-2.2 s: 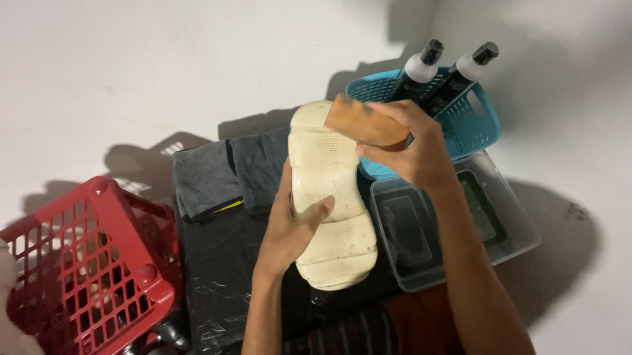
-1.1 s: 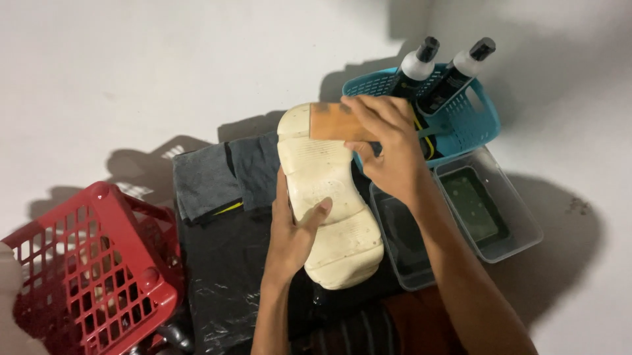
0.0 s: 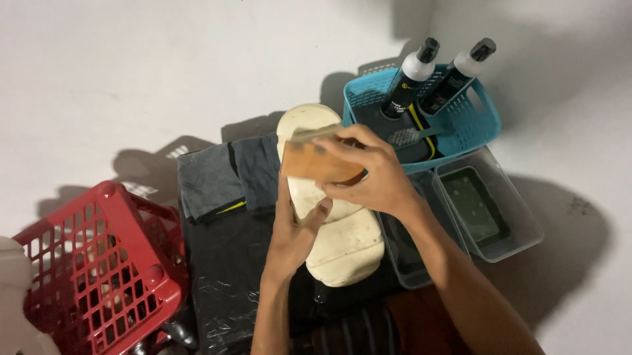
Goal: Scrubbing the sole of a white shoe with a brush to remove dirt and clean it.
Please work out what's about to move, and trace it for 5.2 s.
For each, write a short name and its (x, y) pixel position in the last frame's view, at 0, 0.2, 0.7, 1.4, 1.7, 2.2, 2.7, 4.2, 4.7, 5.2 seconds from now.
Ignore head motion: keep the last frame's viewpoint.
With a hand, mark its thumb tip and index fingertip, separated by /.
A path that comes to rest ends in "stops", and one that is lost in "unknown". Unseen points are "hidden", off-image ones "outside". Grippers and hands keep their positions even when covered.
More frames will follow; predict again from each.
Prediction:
wooden scrub brush: (323, 162) (325, 146) (328, 143) (307, 170) (339, 139) (328, 146) (337, 147) (332, 155) (335, 147) (327, 153)
left hand: (332, 195)/(285, 146) (337, 196)/(288, 153) (323, 204)/(290, 146) (328, 207)/(290, 151) (330, 200)/(294, 144) (342, 196)/(301, 151) (349, 183)/(300, 142) (321, 195)/(291, 151) (323, 195)/(290, 150) (323, 195)/(286, 155)
right hand: (320, 178)/(314, 137) (323, 168)/(325, 126) (320, 164)/(333, 130) (304, 185)/(313, 149) (322, 159)/(340, 120) (318, 164)/(316, 133) (332, 163)/(324, 140) (340, 177)/(329, 152) (339, 170)/(330, 147) (336, 170)/(322, 154)

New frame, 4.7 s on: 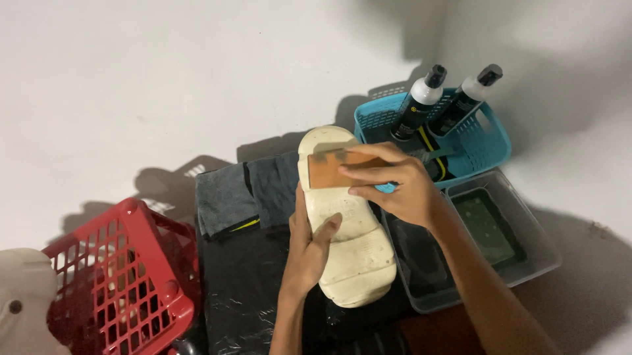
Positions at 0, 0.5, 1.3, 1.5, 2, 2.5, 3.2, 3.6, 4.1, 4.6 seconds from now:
wooden scrub brush: (347, 170) (339, 176) (350, 150) (337, 166) (351, 149) (326, 173) (344, 156) (352, 152) (349, 154) (357, 152)
left hand: (335, 216)/(303, 173) (335, 216)/(300, 177) (347, 216)/(306, 176) (341, 219)/(300, 175) (340, 222)/(302, 180) (345, 213)/(313, 164) (358, 219)/(303, 178) (360, 217)/(307, 173) (362, 222)/(304, 182) (350, 219)/(303, 177)
right hand: (351, 191)/(342, 170) (348, 192)/(335, 176) (354, 168)/(342, 153) (338, 184)/(329, 165) (352, 171)/(354, 135) (328, 196)/(324, 159) (344, 173)/(342, 144) (355, 170)/(349, 146) (348, 174)/(346, 150) (349, 166)/(347, 137)

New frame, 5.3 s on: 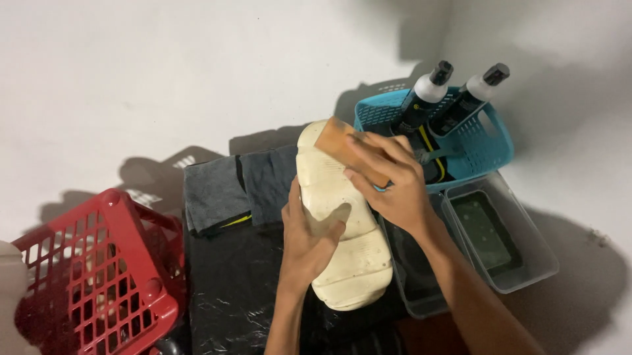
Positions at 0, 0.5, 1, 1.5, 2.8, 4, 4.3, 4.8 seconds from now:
wooden scrub brush: (354, 152) (323, 194) (350, 161) (370, 139) (369, 141) (352, 132) (354, 130) (364, 131)
left hand: (348, 224)/(300, 169) (343, 211)/(328, 171) (341, 212)/(315, 167) (345, 227)/(305, 171) stops
right hand: (348, 170)/(342, 145) (330, 219)/(314, 196) (354, 181)/(342, 157) (367, 157)/(362, 131) (363, 161)/(365, 134) (353, 162)/(369, 123) (356, 160)/(373, 122) (360, 157)/(372, 123)

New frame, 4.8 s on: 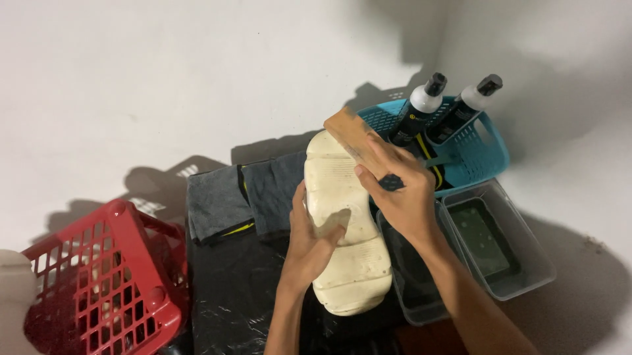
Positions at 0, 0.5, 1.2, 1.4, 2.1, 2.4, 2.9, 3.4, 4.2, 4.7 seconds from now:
wooden scrub brush: (359, 143) (357, 146) (353, 146) (353, 149) (368, 148) (372, 144) (359, 148) (375, 143) (357, 144) (340, 161)
left hand: (343, 234)/(305, 181) (343, 223)/(305, 183) (345, 223)/(307, 183) (342, 225)/(305, 184) (338, 223)/(307, 186) (336, 225)/(308, 185) (335, 221)/(303, 185) (334, 224)/(307, 184) (339, 226)/(302, 180) (348, 226)/(306, 176)
right hand: (355, 168)/(366, 135) (358, 177)/(367, 141) (354, 178)/(363, 144) (356, 179)/(362, 146) (381, 167)/(373, 147) (391, 160)/(377, 146) (383, 162)/(362, 148) (393, 157)/(378, 142) (373, 164)/(359, 147) (345, 186)/(345, 153)

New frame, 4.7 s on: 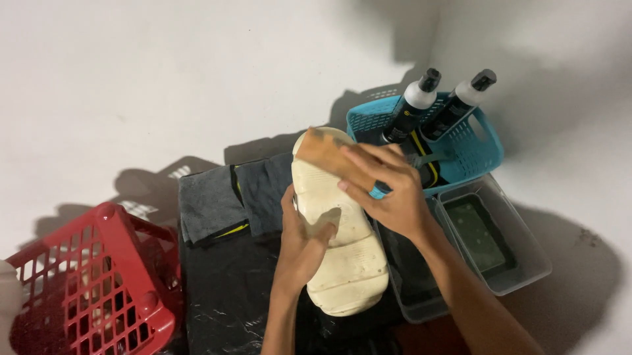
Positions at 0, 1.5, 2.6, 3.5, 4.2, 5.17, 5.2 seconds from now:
wooden scrub brush: (336, 159) (335, 155) (334, 154) (334, 154) (325, 183) (347, 146) (345, 147)
left hand: (345, 225)/(302, 174) (336, 217)/(300, 182) stops
right hand: (341, 184)/(341, 150) (343, 181)/(348, 145) (344, 183)/(349, 144) (342, 183)/(349, 145) (340, 209)/(336, 171) (349, 176)/(357, 143) (351, 174)/(358, 142)

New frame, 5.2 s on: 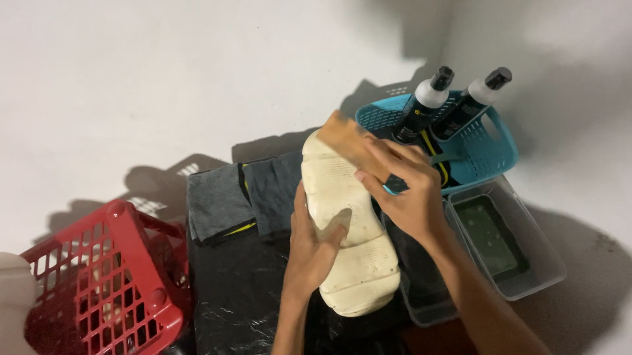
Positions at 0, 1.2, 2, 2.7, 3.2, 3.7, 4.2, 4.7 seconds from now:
wooden scrub brush: (354, 146) (336, 172) (346, 171) (341, 180) (354, 150) (344, 172) (367, 163) (357, 177)
left hand: (344, 217)/(307, 176) (341, 218)/(308, 167) (339, 225)/(299, 170) (341, 219)/(310, 162) (354, 238)/(308, 175) (353, 234)/(302, 169) (354, 229)/(302, 167) (349, 217)/(301, 174)
right hand: (360, 174)/(368, 141) (350, 194)/(340, 166) (361, 195)/(353, 171) (357, 203)/(352, 168) (366, 174)/(362, 141) (339, 198)/(342, 150) (359, 183)/(375, 144) (348, 199)/(363, 156)

